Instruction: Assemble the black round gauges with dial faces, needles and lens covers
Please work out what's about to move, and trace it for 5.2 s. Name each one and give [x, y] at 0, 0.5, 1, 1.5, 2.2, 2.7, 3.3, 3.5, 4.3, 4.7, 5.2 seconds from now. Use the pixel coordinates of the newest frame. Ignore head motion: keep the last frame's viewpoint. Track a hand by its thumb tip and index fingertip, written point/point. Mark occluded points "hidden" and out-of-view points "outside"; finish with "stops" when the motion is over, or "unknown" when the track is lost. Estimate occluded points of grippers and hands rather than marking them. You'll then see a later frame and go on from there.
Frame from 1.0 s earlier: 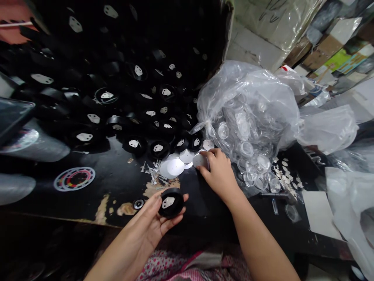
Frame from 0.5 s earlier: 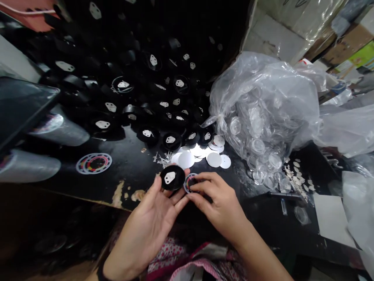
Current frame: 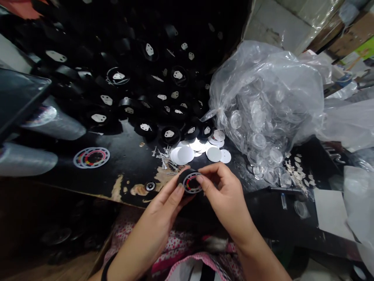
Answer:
black round gauge casing: [189, 181] [188, 190] [144, 188] [140, 182] [162, 177] [189, 180] [188, 183] [186, 185] [207, 189] stops
printed dial face: [193, 183] [188, 192] [144, 190] [140, 183] [162, 177] [189, 181] [190, 187] [194, 187] [207, 189] stops
white gauge needle: hidden hidden hidden hidden hidden [190, 183] [190, 189] [195, 188] [206, 188] stops
metal rod tool: [284, 189] [284, 189] [284, 189] [284, 189] [284, 189] [284, 189] [284, 189] [284, 189] [237, 189] [231, 191] [222, 194]
left hand: [184, 180]/[188, 169] [191, 193]/[191, 177] [143, 185]/[145, 178] [141, 176]/[147, 169] [160, 173]/[169, 167] [190, 180]/[190, 170] [189, 188]/[190, 177] [188, 192]/[187, 180] [199, 184]/[208, 184] [211, 186]/[209, 189] [204, 184]/[210, 184]
right hand: [200, 177]/[199, 177] [194, 186]/[200, 182] [178, 165]/[179, 167] [182, 167]/[183, 169] [187, 177]/[189, 180] [196, 183]/[195, 189] [199, 187]/[200, 198] [193, 190]/[196, 201] [260, 186]/[260, 188] [212, 196]/[208, 212] [244, 188]/[238, 199]

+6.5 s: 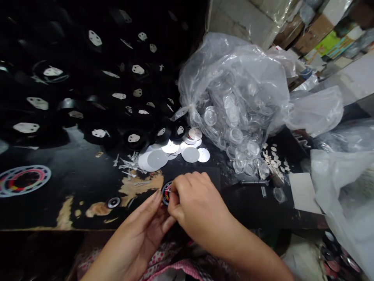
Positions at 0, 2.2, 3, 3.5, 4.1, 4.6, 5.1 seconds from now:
black round gauge casing: [134, 139] [134, 139] [123, 193] [134, 183] [166, 190] [166, 198] [94, 211]
printed dial face: hidden hidden hidden [155, 188] [166, 193] [163, 200] [86, 215]
right hand: [174, 191]/[174, 195] [140, 199]/[142, 207] [149, 170]/[152, 157] [155, 194]/[154, 189] [169, 184]/[168, 182] [171, 193]/[171, 186] [135, 180]/[140, 181]

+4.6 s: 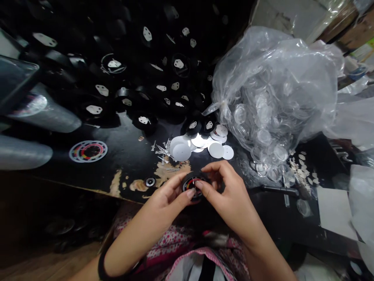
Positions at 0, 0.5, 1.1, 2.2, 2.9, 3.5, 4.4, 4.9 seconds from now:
black round gauge casing: [194, 187] [135, 186] [161, 170] [193, 176] [195, 178] [197, 180] [194, 185] [194, 184]
printed dial face: [194, 187] [136, 187] [161, 170] [195, 179] [197, 182] hidden hidden hidden
white gauge needle: hidden hidden hidden [196, 181] [198, 185] [198, 189] [196, 193] [197, 193]
left hand: [197, 186]/[200, 172] [137, 183]/[141, 175] [161, 169]/[170, 166] [196, 180]/[195, 166] [198, 184]/[198, 169] [198, 188]/[197, 172] [193, 192]/[196, 177] [194, 191]/[197, 174]
right hand: [201, 182]/[202, 176] [170, 165]/[173, 167] [189, 175]/[190, 175] [204, 180]/[203, 191] [204, 183]/[207, 193] [205, 184]/[209, 196] [203, 189]/[208, 199] [205, 192]/[206, 200]

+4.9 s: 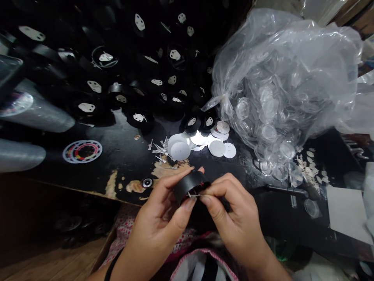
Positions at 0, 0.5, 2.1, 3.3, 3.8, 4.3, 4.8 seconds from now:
black round gauge casing: [191, 187] [193, 188] hidden [213, 186] [213, 188] [210, 183] [213, 189]
white gauge needle: [194, 196] [195, 197] hidden [213, 185] stops
metal rod tool: [286, 190] [286, 190] [286, 190] [228, 184] [231, 186] [234, 188] [237, 190]
right hand: [204, 195]/[204, 204] [204, 194]/[207, 205] [321, 190]/[308, 191] [256, 194]/[252, 212] [234, 193]/[224, 210] [227, 198]/[222, 214] [277, 190]/[270, 205]

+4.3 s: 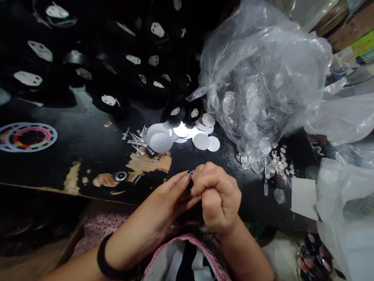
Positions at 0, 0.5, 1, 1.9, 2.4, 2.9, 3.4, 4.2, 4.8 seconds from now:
black round gauge casing: [192, 178] [195, 183] [193, 174] [182, 167] [181, 168] [178, 179] [177, 188] [171, 187] [147, 198]
printed dial face: [195, 183] [195, 183] [193, 174] [183, 168] [181, 168] hidden hidden hidden hidden
white gauge needle: [195, 181] [195, 182] [192, 174] [183, 167] [181, 168] hidden hidden hidden hidden
clear lens cover: hidden hidden hidden hidden [219, 146] [179, 180] [179, 190] [172, 191] hidden
metal rod tool: [215, 183] [217, 184] [264, 183] stops
left hand: [199, 177]/[200, 180] [194, 175]/[199, 176] [188, 169]/[194, 165] [181, 166]/[181, 156] [180, 167]/[185, 158] [184, 178]/[184, 158] [186, 193]/[189, 172] [174, 186]/[179, 164] [125, 160]/[147, 185]
right hand: [207, 192]/[201, 208] [253, 184]/[246, 198] [269, 182]/[266, 177] [217, 141]/[214, 141] [227, 143]/[225, 134] [187, 171]/[177, 160] [193, 160]/[187, 181] [185, 159]/[180, 176] [133, 211]/[162, 210]

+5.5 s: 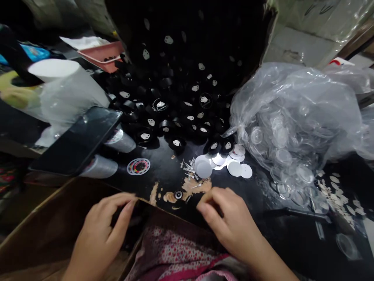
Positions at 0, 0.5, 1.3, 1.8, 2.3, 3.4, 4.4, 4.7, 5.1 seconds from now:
black round gauge casing: [176, 144] [191, 174] [182, 182] [198, 181] [214, 192] [173, 197] [210, 185] [213, 187] [211, 191]
printed dial face: hidden hidden [212, 165] [218, 189] [216, 194] [173, 198] [211, 187] [215, 189] [214, 194]
white gauge needle: hidden hidden hidden hidden hidden [196, 186] [212, 189] [216, 191] [214, 196]
left hand: [145, 199]/[148, 198] [193, 176]/[186, 150] [174, 175]/[189, 172] [192, 175]/[202, 170] [211, 189]/[215, 178] [174, 193]/[175, 189] [213, 185]/[213, 176] [218, 189]/[216, 179] [216, 194]/[214, 186]
right hand: [185, 212]/[193, 218] [203, 183]/[202, 181] [219, 163]/[213, 163] [221, 185]/[216, 176] [220, 188]/[221, 188] [201, 185]/[201, 186] [219, 189]/[217, 195] [221, 190]/[220, 197] [220, 195]/[222, 205]

